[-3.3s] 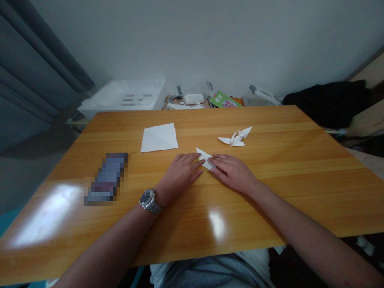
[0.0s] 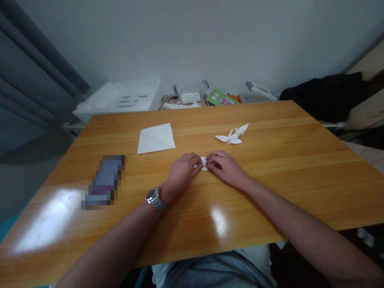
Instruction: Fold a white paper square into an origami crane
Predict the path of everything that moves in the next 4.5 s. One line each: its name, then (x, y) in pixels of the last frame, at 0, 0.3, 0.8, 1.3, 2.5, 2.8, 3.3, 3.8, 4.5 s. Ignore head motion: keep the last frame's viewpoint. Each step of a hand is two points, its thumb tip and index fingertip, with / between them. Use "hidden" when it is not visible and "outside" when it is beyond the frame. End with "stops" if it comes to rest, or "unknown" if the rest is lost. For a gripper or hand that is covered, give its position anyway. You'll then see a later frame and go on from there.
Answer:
left hand: (203, 166)/(201, 166) (202, 164)/(201, 165) (202, 164)/(202, 162) (202, 164)/(202, 165) (196, 169)/(201, 164) (194, 170)/(198, 166) (198, 170)/(202, 160) (200, 170)/(203, 165) (201, 171)/(203, 166)
right hand: (208, 165)/(206, 167) (208, 164)/(207, 165) (208, 163)/(207, 164) (210, 170)/(206, 168) (215, 168)/(205, 161) (216, 169)/(206, 161) (215, 170)/(205, 162) (213, 169)/(207, 166) (213, 167)/(209, 167)

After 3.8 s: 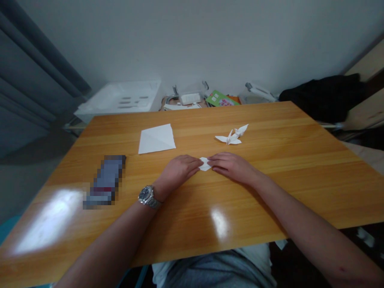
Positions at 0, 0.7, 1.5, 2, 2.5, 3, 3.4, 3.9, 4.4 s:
left hand: (200, 170)/(203, 165) (202, 171)/(203, 166) (200, 162)/(204, 157) (203, 174)/(208, 169) (203, 172)/(207, 167) (204, 172)/(204, 168) (204, 169)/(203, 170) (202, 166)/(203, 167) (202, 164)/(203, 165)
right hand: (213, 169)/(207, 166) (213, 167)/(209, 167) (214, 159)/(214, 161) (214, 161)/(214, 162) (210, 167)/(209, 168) (211, 169)/(209, 170) (210, 168)/(209, 169) (210, 164)/(209, 165) (209, 168)/(207, 170)

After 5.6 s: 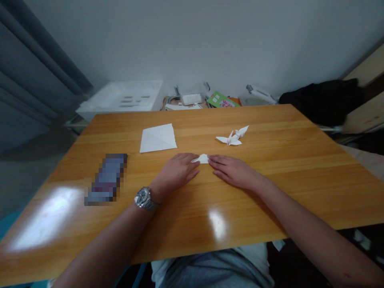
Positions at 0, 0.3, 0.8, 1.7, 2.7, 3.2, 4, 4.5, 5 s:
left hand: (198, 171)/(200, 164) (203, 177)/(206, 162) (203, 174)/(204, 161) (199, 165)/(200, 161) (201, 164)/(201, 165) (199, 161)/(199, 161) (199, 161)/(200, 161) (200, 167)/(202, 158) (196, 171)/(202, 159)
right hand: (214, 172)/(206, 163) (210, 174)/(204, 162) (211, 165)/(203, 160) (206, 164)/(203, 163) (206, 163)/(204, 165) (205, 160)/(204, 161) (206, 167)/(203, 163) (207, 170)/(202, 158) (206, 174)/(203, 158)

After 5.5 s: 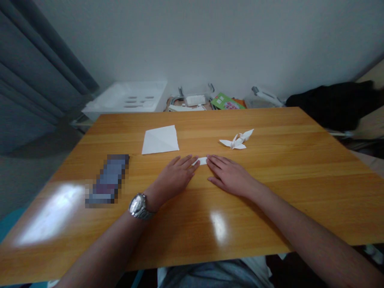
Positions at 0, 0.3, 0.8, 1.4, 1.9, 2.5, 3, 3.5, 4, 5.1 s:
partly folded white paper: (203, 161) (203, 161) (206, 160) (206, 162) (206, 164) (206, 165) (206, 166) stops
left hand: (192, 174)/(201, 165) (196, 174)/(199, 163) (204, 177)/(206, 164) (203, 175)/(207, 165) (203, 168)/(205, 166) (202, 168)/(205, 168) (204, 169)/(204, 170) (205, 170)/(205, 169) (204, 168)/(206, 165) (203, 167)/(204, 169)
right hand: (210, 178)/(206, 162) (209, 178)/(206, 162) (217, 170)/(209, 161) (213, 168)/(208, 162) (211, 168)/(207, 168) (211, 168)/(209, 169) (211, 167)/(208, 169) (211, 167)/(208, 168) (210, 168)/(209, 168) (211, 166)/(212, 168)

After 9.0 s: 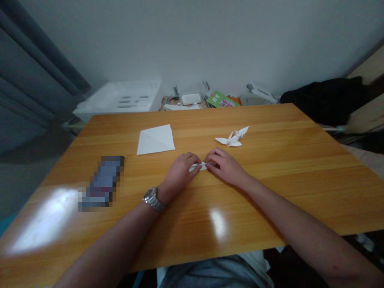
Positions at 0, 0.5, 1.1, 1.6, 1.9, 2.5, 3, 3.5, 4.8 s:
left hand: (201, 165)/(201, 166) (201, 167)/(201, 166) (203, 173)/(203, 169) (206, 176)/(205, 164) (205, 178)/(206, 164) (207, 179)/(206, 164) (205, 184)/(207, 169) (203, 186)/(206, 173) (198, 171)/(203, 160)
right hand: (207, 164)/(207, 165) (207, 165)/(206, 167) (208, 168)/(204, 166) (210, 172)/(204, 160) (211, 171)/(204, 158) (213, 161)/(210, 147) (209, 168)/(203, 153) (209, 166)/(202, 153) (209, 166)/(203, 165)

